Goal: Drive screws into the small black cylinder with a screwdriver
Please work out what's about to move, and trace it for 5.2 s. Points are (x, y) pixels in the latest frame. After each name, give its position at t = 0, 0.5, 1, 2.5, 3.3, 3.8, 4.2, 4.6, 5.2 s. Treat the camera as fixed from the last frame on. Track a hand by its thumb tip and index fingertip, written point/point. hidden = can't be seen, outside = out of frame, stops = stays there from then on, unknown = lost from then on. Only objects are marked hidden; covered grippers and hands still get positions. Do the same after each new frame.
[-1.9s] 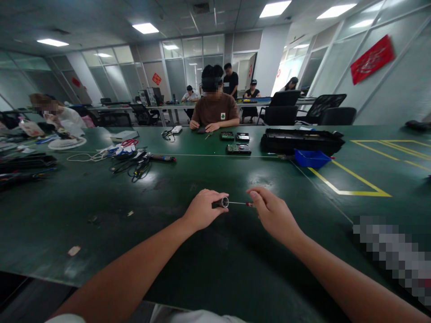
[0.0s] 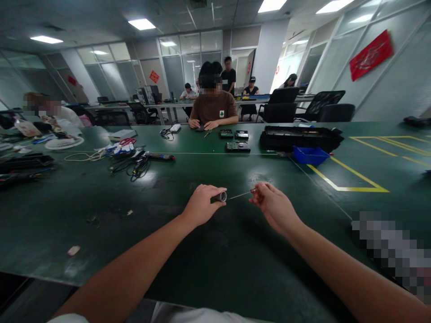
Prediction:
small black cylinder with silver rim: (220, 197) (222, 200) (222, 200) (218, 199) (220, 200) (220, 198) (222, 195) (237, 214) (233, 207)
small red-handled screwdriver: (251, 192) (248, 192) (249, 195) (245, 199) (245, 193) (251, 191) (255, 181) (254, 183) (253, 184)
left hand: (225, 204)/(229, 191) (227, 207)/(230, 193) (227, 207)/(230, 193) (224, 205)/(227, 192) (226, 207)/(229, 194) (225, 204)/(227, 193) (231, 202)/(231, 197) (249, 224)/(243, 221) (241, 212)/(239, 211)
right hand: (258, 182)/(255, 188) (253, 185)/(250, 189) (251, 185)/(253, 200) (247, 193)/(242, 188) (253, 187)/(249, 189) (259, 182)/(255, 187) (262, 180)/(258, 177) (260, 181)/(255, 179) (259, 182)/(255, 180)

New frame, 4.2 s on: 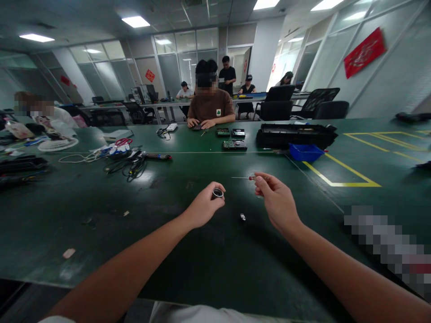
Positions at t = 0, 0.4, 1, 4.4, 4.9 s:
small black cylinder with silver rim: (218, 194) (233, 212) (230, 205) hidden (93, 191)
small red-handled screwdriver: (251, 179) (249, 181) (248, 181) (240, 188) (242, 190)
left hand: (226, 200)/(227, 195) (245, 221)/(239, 219) (238, 210)/(236, 209) unknown
right hand: (256, 178)/(253, 174) (255, 178)/(251, 177) (254, 179)/(250, 178) (246, 184)/(242, 184) (246, 183)/(242, 185)

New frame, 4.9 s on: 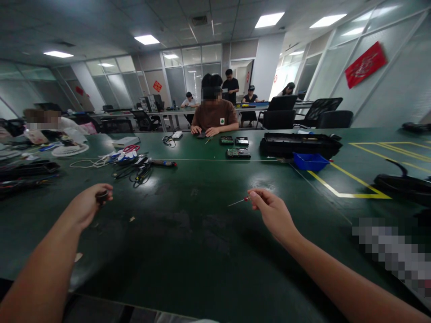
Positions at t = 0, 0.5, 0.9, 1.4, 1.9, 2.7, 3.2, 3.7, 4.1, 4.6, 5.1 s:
small black cylinder with silver rim: (102, 196) (221, 197) (217, 203) (219, 206) stops
small red-handled screwdriver: (246, 199) (253, 212) (243, 200) (243, 200) (243, 206) stops
left hand: (105, 191)/(111, 189) (227, 205)/(228, 196) (222, 210)/(225, 198) stops
right hand: (251, 192)/(246, 193) (248, 196)/(250, 208) (252, 197)/(247, 194) (251, 195)/(247, 194) (244, 203)/(254, 215) (246, 206)/(240, 197) (246, 207)/(239, 199) (246, 206)/(241, 194) (247, 201)/(242, 204) (248, 200)/(242, 200) (244, 206)/(238, 198)

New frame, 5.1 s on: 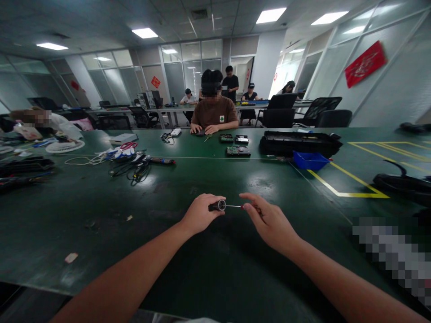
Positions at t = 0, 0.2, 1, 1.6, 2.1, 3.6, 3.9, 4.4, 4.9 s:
small red-handled screwdriver: (243, 207) (243, 206) (243, 208) (246, 208) (245, 208) (246, 210) (244, 208) (245, 205) (248, 199)
right hand: (245, 205)/(239, 197) (246, 207)/(240, 196) (247, 205)/(240, 204) (249, 201)/(243, 198) (250, 199)/(244, 207) (252, 201)/(243, 200) (247, 205)/(244, 195) (249, 202)/(246, 197) (256, 193)/(251, 195)

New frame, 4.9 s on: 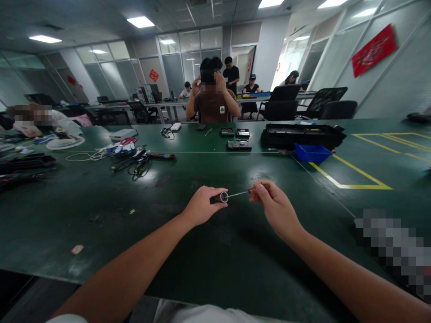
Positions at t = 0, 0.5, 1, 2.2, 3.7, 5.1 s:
small red-handled screwdriver: (249, 191) (247, 194) (249, 193) (246, 197) (245, 200) (248, 193)
right hand: (257, 185)/(253, 188) (251, 188)/(250, 194) (253, 185)/(252, 194) (251, 193)/(245, 198) (250, 194)/(242, 189) (253, 186)/(249, 190)

